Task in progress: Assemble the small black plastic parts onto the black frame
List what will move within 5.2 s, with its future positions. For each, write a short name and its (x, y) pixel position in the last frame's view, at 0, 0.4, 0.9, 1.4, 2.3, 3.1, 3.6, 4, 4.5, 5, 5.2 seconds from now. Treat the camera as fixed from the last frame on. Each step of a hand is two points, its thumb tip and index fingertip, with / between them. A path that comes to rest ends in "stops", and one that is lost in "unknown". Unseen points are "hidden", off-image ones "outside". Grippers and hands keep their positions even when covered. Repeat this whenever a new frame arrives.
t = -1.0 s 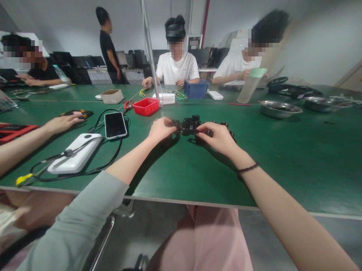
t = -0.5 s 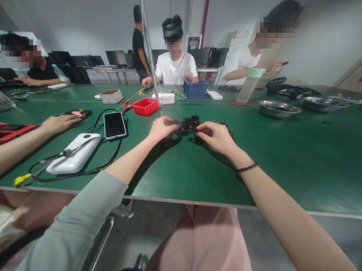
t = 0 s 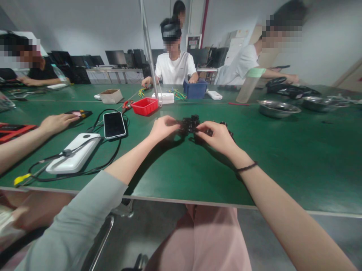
small black plastic part: (182, 126) (184, 127) (185, 127) (186, 126) (187, 127) (188, 129) stops
left hand: (180, 127)/(176, 124) (181, 127)/(178, 124) (181, 127)/(179, 124) (183, 127)/(180, 125) (185, 129)/(183, 126) (187, 131)/(186, 127) (187, 132)/(187, 127) (187, 133)/(187, 128) (188, 133)/(187, 127) stops

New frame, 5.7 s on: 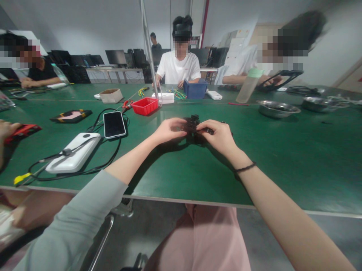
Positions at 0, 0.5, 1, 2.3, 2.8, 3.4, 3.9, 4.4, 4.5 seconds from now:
right hand: (201, 131)/(196, 132) (202, 131)/(196, 132) (200, 132)/(196, 133) (201, 133)/(196, 134) (201, 134)/(196, 134) (195, 136)/(195, 133) stops

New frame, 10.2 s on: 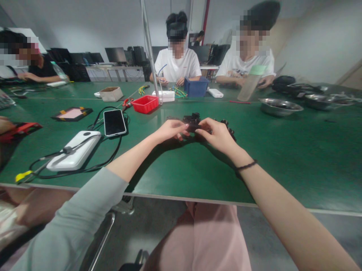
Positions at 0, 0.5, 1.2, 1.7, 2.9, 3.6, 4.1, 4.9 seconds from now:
black plastic frame: (193, 128) (193, 128) (193, 129) (193, 128) (193, 129) (193, 130) (194, 133) (195, 136)
left hand: (191, 125)/(187, 130) (191, 125)/(187, 130) (191, 131)/(186, 131) (192, 132)/(185, 132) (190, 121)/(187, 133) (190, 129)/(186, 133) (191, 132)/(189, 133) (190, 133)/(187, 133)

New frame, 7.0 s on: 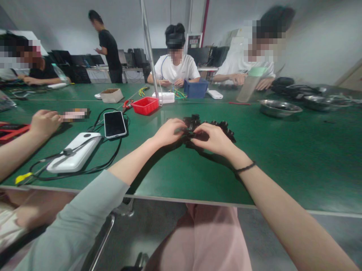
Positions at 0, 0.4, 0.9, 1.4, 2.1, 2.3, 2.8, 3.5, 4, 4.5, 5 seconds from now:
small black plastic part: (180, 131) (181, 131) (182, 132) (182, 132) (184, 131) (185, 130) (187, 129) (188, 129) (188, 129) (189, 131) (189, 132)
left hand: (181, 132)/(187, 130) (180, 134)/(186, 128) (181, 136)/(185, 129) (182, 136)/(185, 130) (184, 132)/(185, 129) (185, 132)/(185, 129) (187, 129)/(184, 130) (188, 129)/(186, 132) (189, 130)/(186, 132) (189, 132)/(186, 134) (190, 133)/(186, 136)

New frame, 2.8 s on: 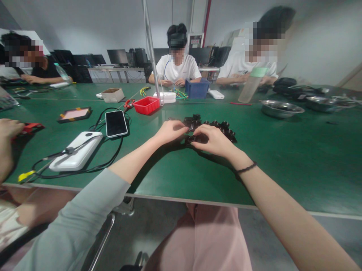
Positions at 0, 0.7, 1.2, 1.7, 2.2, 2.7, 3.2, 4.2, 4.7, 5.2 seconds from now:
small black plastic part: (188, 129) (189, 129) (189, 129) (190, 131) (190, 132) (191, 135) stops
left hand: (188, 128)/(185, 130) (189, 129)/(187, 132) (190, 130)/(187, 132) (190, 132)/(187, 134) (191, 133)/(187, 136) (192, 135)/(188, 137) (193, 137)/(188, 138) stops

